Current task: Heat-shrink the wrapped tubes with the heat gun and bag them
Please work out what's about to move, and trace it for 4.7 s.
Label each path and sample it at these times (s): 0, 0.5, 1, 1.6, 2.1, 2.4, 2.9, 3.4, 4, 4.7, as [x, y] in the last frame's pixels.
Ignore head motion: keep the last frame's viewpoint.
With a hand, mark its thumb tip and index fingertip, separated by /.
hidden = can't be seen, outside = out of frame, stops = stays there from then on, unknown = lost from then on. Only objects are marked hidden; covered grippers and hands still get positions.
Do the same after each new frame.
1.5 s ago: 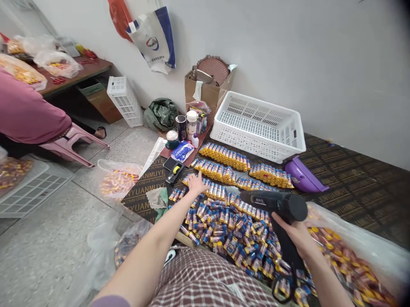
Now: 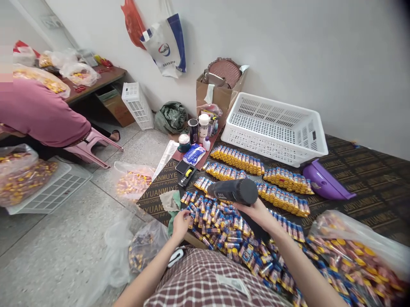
black heat gun: [237, 195] [274, 204] [235, 186] [289, 206] [241, 184] [272, 200] [348, 237] [307, 212] [256, 190] [293, 231]
small blue and yellow wrapped tube: [188, 217] [181, 207] [176, 220] [185, 213] [182, 217] [190, 203] hidden hidden hidden hidden
left hand: [189, 217]/[191, 213] [183, 208]/[185, 206] [177, 220]/[179, 219] [188, 214]/[188, 214] [185, 219]/[186, 218] [192, 207]/[194, 205] [242, 202]/[243, 198] [231, 200]/[231, 197] [192, 176]/[197, 174] [218, 188]/[208, 178]
right hand: [234, 204]/[233, 197] [265, 211]/[265, 207] [231, 193]/[231, 190] [283, 211]/[281, 211] [238, 192]/[239, 194] [267, 206]/[267, 210] [339, 238]/[333, 234] [300, 215]/[297, 217] [252, 197]/[250, 198] [290, 237]/[287, 244]

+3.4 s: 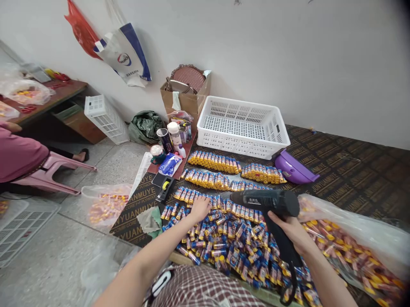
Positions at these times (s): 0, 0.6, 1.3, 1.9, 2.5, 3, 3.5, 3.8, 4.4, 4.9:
black heat gun: [273, 207] [225, 195] [264, 229] [237, 216] [197, 208] [202, 200] [244, 204] [224, 193] [180, 182] [240, 198]
left hand: [211, 206]/[211, 203] [166, 190]/[171, 186] [198, 196]/[186, 187] [193, 215]/[193, 207] [154, 237]/[157, 232] [153, 240]/[156, 235] [157, 236]/[159, 233] [156, 237]/[159, 234] [151, 243]/[154, 239] [174, 202]/[178, 200]
right hand: [267, 212]/[267, 213] [221, 204]/[222, 204] [261, 236]/[260, 243] [233, 226]/[231, 220] [195, 222]/[195, 210] [199, 210]/[200, 203] [240, 213]/[241, 211] [219, 203]/[222, 206] [178, 193]/[180, 185] [236, 207]/[236, 199]

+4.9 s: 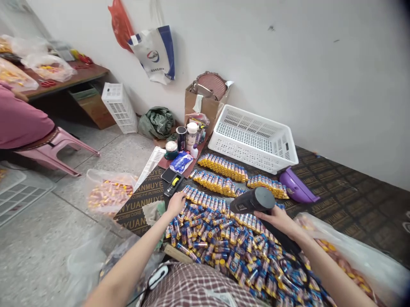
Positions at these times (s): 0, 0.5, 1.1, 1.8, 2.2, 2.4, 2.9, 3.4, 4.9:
black heat gun: [257, 204] [263, 204] [276, 210] [274, 208] [261, 205] [244, 201] [216, 188] [227, 194] [263, 215]
left hand: [184, 198]/[187, 197] [197, 194]/[194, 190] [207, 197]/[207, 199] [217, 199]/[215, 199] [218, 221]/[220, 222] [206, 223]/[208, 224] [167, 214]/[169, 213] [168, 221]/[170, 220] [224, 233]/[227, 233]
right hand: [254, 211]/[252, 204] [259, 210]/[259, 213] [273, 217]/[270, 213] [272, 213]/[269, 216] [258, 210]/[256, 212] [243, 207]/[240, 205] [213, 195]/[213, 193] [223, 202]/[222, 198] [260, 221]/[256, 218]

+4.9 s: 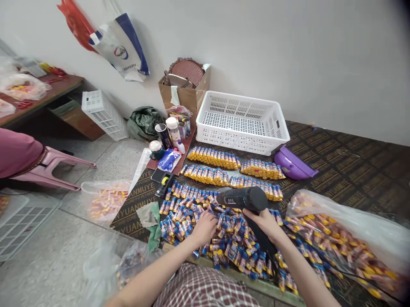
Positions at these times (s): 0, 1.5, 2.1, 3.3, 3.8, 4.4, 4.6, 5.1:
black heat gun: [247, 202] [228, 193] [198, 183] [250, 204] [218, 197] [232, 201] [276, 214] [265, 214]
left hand: [215, 225]/[218, 225] [179, 192]/[178, 188] [159, 221]/[160, 218] [198, 203]/[197, 197] [168, 210]/[170, 208] [175, 212]/[178, 211] [210, 204]/[213, 202] [202, 206]/[204, 200]
right hand: [244, 209]/[242, 207] [224, 200]/[225, 199] [194, 191]/[197, 188] [244, 210]/[245, 206] [213, 204]/[213, 200] [228, 209]/[229, 204] [269, 220]/[269, 215] [260, 218]/[259, 218]

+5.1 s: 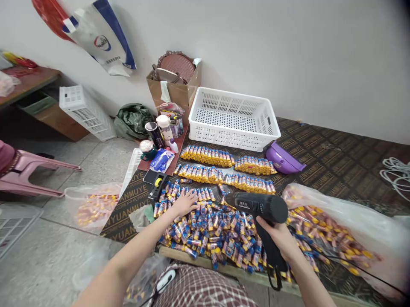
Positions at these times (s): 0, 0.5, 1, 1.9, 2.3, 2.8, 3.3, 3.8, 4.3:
black heat gun: [261, 211] [226, 195] [188, 186] [275, 232] [327, 245] [301, 226] [356, 245] outside [348, 245]
left hand: [198, 206]/[200, 199] [160, 220]/[163, 216] [150, 229]/[152, 225] [158, 247]/[152, 241] [184, 294]/[177, 286] [206, 242]/[202, 235] [238, 212]/[238, 210] [277, 220]/[278, 211] [242, 213]/[243, 203]
right hand: [257, 216]/[255, 214] [221, 202]/[222, 200] [185, 196]/[188, 193] [276, 245]/[269, 241] [330, 259]/[318, 253] [304, 235]/[294, 230] [356, 251]/[344, 247] [404, 280]/[378, 273] [345, 250]/[337, 251]

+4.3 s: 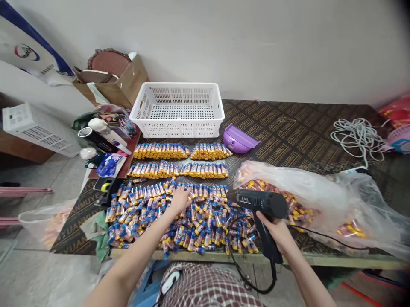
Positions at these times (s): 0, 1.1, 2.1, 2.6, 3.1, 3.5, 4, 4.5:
black heat gun: [261, 207] [255, 198] [210, 190] [202, 188] [195, 185] [191, 182] [193, 188] [268, 197]
left hand: [189, 199]/[191, 190] [199, 188]/[201, 184] [161, 194]/[161, 187] [161, 187]/[162, 183] [173, 189]/[167, 182] [157, 188]/[156, 181] [149, 193]/[147, 184] [162, 234]/[160, 228]
right hand: [256, 213]/[256, 215] [248, 203]/[249, 205] [206, 197]/[209, 198] [197, 195]/[200, 195] unknown

